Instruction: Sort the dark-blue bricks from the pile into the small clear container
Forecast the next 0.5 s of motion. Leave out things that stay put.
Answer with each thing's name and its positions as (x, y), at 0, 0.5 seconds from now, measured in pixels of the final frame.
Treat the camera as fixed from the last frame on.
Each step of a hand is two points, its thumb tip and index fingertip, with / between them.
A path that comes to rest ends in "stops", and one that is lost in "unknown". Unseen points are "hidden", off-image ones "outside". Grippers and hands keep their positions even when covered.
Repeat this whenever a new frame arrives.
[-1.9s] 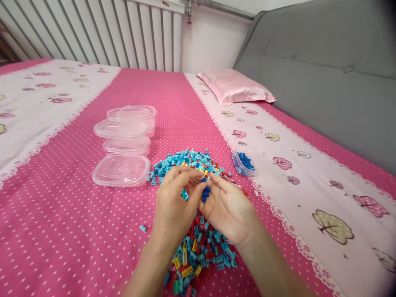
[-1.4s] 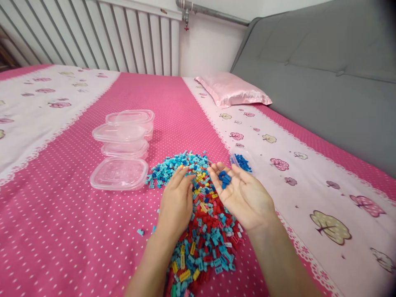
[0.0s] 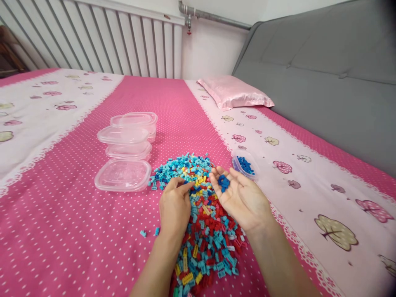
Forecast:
left hand: (185, 188)/(195, 183) (184, 184)/(184, 176)

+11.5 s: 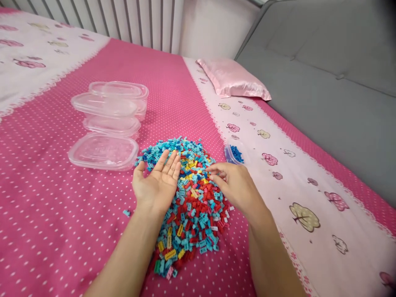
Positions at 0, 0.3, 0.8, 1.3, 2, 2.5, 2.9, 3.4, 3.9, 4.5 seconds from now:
handful of dark-blue bricks: hidden hidden (193, 170) (169, 177) (163, 177) (174, 177) (180, 176) (165, 176) (163, 176) (167, 176)
left hand: (146, 160)/(167, 150) (147, 161)/(166, 151) (147, 160)/(172, 151) (148, 159)/(172, 150) (140, 163)/(161, 150) (150, 158)/(178, 148) (156, 159)/(184, 150) (138, 163)/(162, 151) (136, 164)/(160, 152) (142, 163)/(165, 152)
right hand: (214, 176)/(205, 171) (210, 179)/(205, 175) (198, 172)/(193, 168) (207, 173)/(198, 166) (203, 180)/(196, 176) (202, 171)/(194, 166) (200, 170)/(193, 158) (191, 175)/(186, 169) (190, 174)/(187, 174) (191, 171)/(184, 170)

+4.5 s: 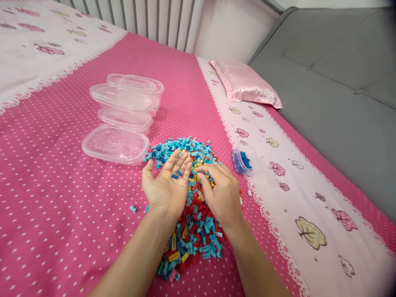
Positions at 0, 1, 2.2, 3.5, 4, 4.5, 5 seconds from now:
handful of dark-blue bricks: (177, 175) (182, 174) (176, 176) (176, 176) (177, 176) (179, 175) (186, 176)
left hand: (155, 159)/(177, 150) (159, 158)/(182, 150) (155, 164)/(173, 158) (156, 164)/(174, 159) (157, 164)/(173, 159) (160, 163)/(179, 157) (167, 161)/(186, 156)
right hand: (203, 173)/(195, 171) (203, 173)/(193, 166) (195, 179)/(186, 179) (196, 181)/(189, 180) (197, 181)/(189, 182) (198, 175)/(190, 173) (206, 172)/(198, 165)

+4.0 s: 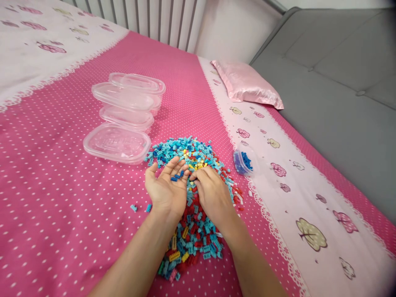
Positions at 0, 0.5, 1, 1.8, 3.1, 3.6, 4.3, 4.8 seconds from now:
handful of dark-blue bricks: (178, 176) (181, 175) (187, 176) (162, 170) (170, 173) (196, 183) (176, 174) (174, 173)
left hand: (158, 164)/(175, 158) (161, 162)/(180, 156) (169, 161)/(187, 156) (137, 157)/(155, 151) (149, 158)/(166, 156) (186, 166)/(200, 164) (166, 161)/(174, 159) (164, 161)/(173, 158)
right hand: (198, 181)/(190, 181) (199, 175)/(191, 172) (207, 172)/(199, 164) (209, 192)/(205, 191) (217, 186)/(213, 181) (227, 175)/(222, 161) (220, 203)/(205, 200) (243, 197)/(232, 194)

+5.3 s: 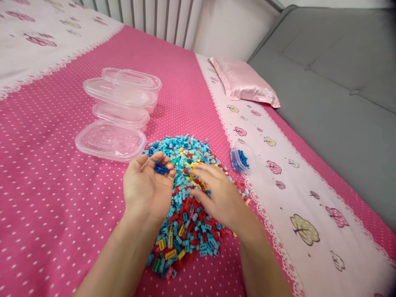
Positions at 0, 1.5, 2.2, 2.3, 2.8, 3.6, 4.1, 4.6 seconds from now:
handful of dark-blue bricks: (161, 168) (174, 172) (185, 167) (191, 171) (203, 176) hidden hidden hidden
pile of mixed-color bricks: (187, 197) (187, 197) (187, 197) (187, 197) (187, 197) (187, 197) (209, 204) (195, 202)
left hand: (148, 157)/(158, 155) (163, 160)/(174, 156) (167, 153)/(194, 148) (176, 156)/(201, 151) (186, 160)/(214, 157) (148, 152)/(192, 141) (188, 171)/(214, 144) (173, 214)/(156, 187)
right hand: (195, 187)/(189, 172) (215, 172)/(210, 170) (204, 166)/(196, 153) (205, 165)/(195, 152) (216, 161)/(202, 163) (320, 155)/(292, 142) (245, 194)/(244, 184) (214, 211)/(221, 185)

